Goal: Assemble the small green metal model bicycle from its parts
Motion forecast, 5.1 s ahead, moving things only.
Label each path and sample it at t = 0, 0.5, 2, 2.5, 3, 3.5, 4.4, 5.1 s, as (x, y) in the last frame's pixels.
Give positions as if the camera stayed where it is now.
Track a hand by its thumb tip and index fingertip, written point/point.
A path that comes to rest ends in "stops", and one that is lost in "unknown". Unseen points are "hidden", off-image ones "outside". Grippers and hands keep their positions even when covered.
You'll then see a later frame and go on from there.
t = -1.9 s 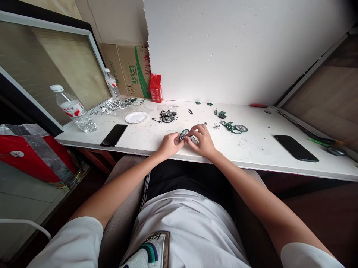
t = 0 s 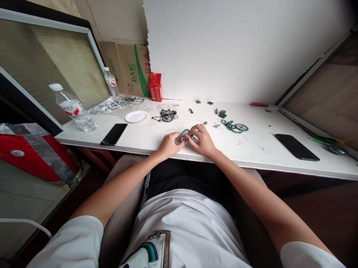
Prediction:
left hand: (185, 141)/(181, 143) (181, 141)/(184, 139) (181, 134)/(179, 131) (184, 134)/(180, 131) (184, 133)/(179, 131) (184, 132)/(179, 130) (185, 134)/(179, 132) (185, 135)/(175, 133)
right hand: (187, 136)/(188, 137) (190, 134)/(188, 135) (184, 140)/(182, 131) (186, 139)/(184, 134) (188, 137)/(184, 135) (189, 136)/(186, 135) (186, 138)/(187, 137) (185, 139)/(185, 134)

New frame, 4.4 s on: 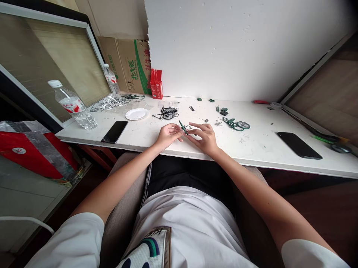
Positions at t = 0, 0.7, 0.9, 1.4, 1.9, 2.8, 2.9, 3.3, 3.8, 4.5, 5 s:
left hand: (187, 131)/(180, 130) (186, 132)/(176, 131) (186, 133)/(177, 132) (185, 133)/(178, 133) (188, 136)/(186, 134) (185, 136)/(186, 134) (185, 136)/(186, 135) (184, 137)/(184, 135) (185, 134)/(175, 120) (186, 133)/(183, 125) (184, 130)/(184, 128)
right hand: (187, 136)/(188, 135) (186, 137)/(186, 131) (187, 136)/(186, 133) (188, 136)/(187, 133) (188, 136)/(188, 132) (189, 136)/(187, 133) (189, 136)/(187, 134) (188, 137)/(186, 134) (189, 135)/(185, 132) (188, 134)/(186, 129) (186, 138)/(183, 129)

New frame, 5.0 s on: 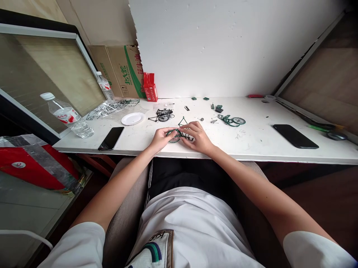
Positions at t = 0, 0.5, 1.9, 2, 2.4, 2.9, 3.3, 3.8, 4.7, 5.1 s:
left hand: (178, 131)/(179, 128) (177, 131)/(178, 127) (182, 135)/(182, 130) (182, 136)/(184, 131) (183, 139)/(185, 133) (183, 136)/(183, 130) (182, 135)/(180, 129) (182, 135)/(179, 129) stops
right hand: (181, 138)/(177, 130) (182, 138)/(176, 130) (183, 136)/(181, 133) (183, 136)/(181, 134) (183, 136)/(181, 136) (184, 134)/(183, 132) (185, 132)/(185, 132) (182, 131)/(183, 131) (182, 134)/(181, 131) (181, 135)/(181, 132)

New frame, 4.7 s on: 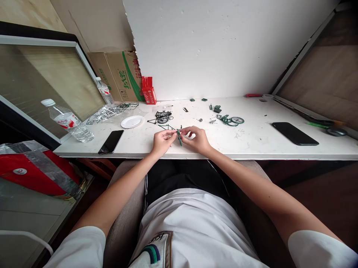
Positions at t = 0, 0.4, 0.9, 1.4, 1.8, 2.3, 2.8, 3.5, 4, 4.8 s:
left hand: (178, 133)/(177, 132) (179, 135)/(178, 133) (179, 135)/(178, 131) (184, 142)/(180, 129) (184, 142)/(181, 129) (184, 143)/(182, 130) (180, 134)/(180, 130) stops

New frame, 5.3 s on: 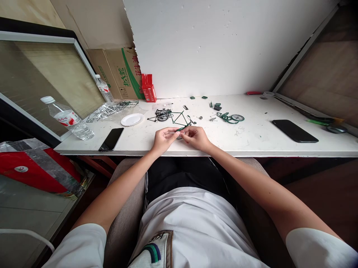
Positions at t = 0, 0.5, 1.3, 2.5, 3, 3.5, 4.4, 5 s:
green model bicycle frame with wheel: (181, 125) (181, 125) (180, 127) (178, 130) (179, 130) (179, 129) (166, 125) (173, 130)
left hand: (181, 133)/(179, 129) (180, 133)/(179, 130) (180, 132)/(178, 128) (182, 137)/(180, 127) (184, 139)/(180, 126) (181, 136)/(179, 127) (164, 122)/(162, 121) (174, 129)/(170, 127)
right hand: (179, 134)/(180, 135) (179, 135)/(179, 136) (180, 131)/(181, 133) (181, 132)/(180, 129) (182, 130)/(182, 128) (186, 124)/(182, 127) (195, 127)/(197, 127) (190, 121)/(189, 122)

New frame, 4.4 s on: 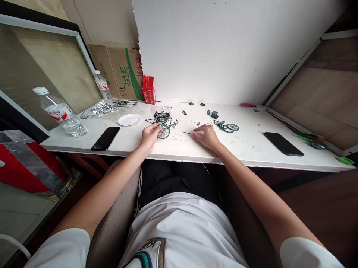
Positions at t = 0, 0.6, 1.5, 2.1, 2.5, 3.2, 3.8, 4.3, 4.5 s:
green model bicycle frame with wheel: (164, 128) (171, 134) (172, 136) (172, 137) (172, 137) (172, 137) (172, 137) (171, 134) (173, 133)
small thin screwdriver: (188, 133) (185, 130) (182, 135) (182, 135) (182, 137) (182, 137) (181, 137) (188, 136) hidden
left hand: (163, 125)/(161, 123) (172, 133)/(168, 130) (173, 136)/(170, 132) (173, 136)/(170, 133) (173, 136)/(170, 133) (173, 136)/(170, 133) (173, 137)/(170, 133) (172, 135)/(169, 129) (173, 137)/(171, 129)
right hand: (192, 132)/(194, 132) (189, 127)/(188, 127) (181, 134)/(180, 132) (181, 135)/(180, 133) (179, 138)/(176, 133) (183, 137)/(176, 136) (184, 139)/(178, 134) (186, 137)/(184, 137) (186, 135)/(182, 134)

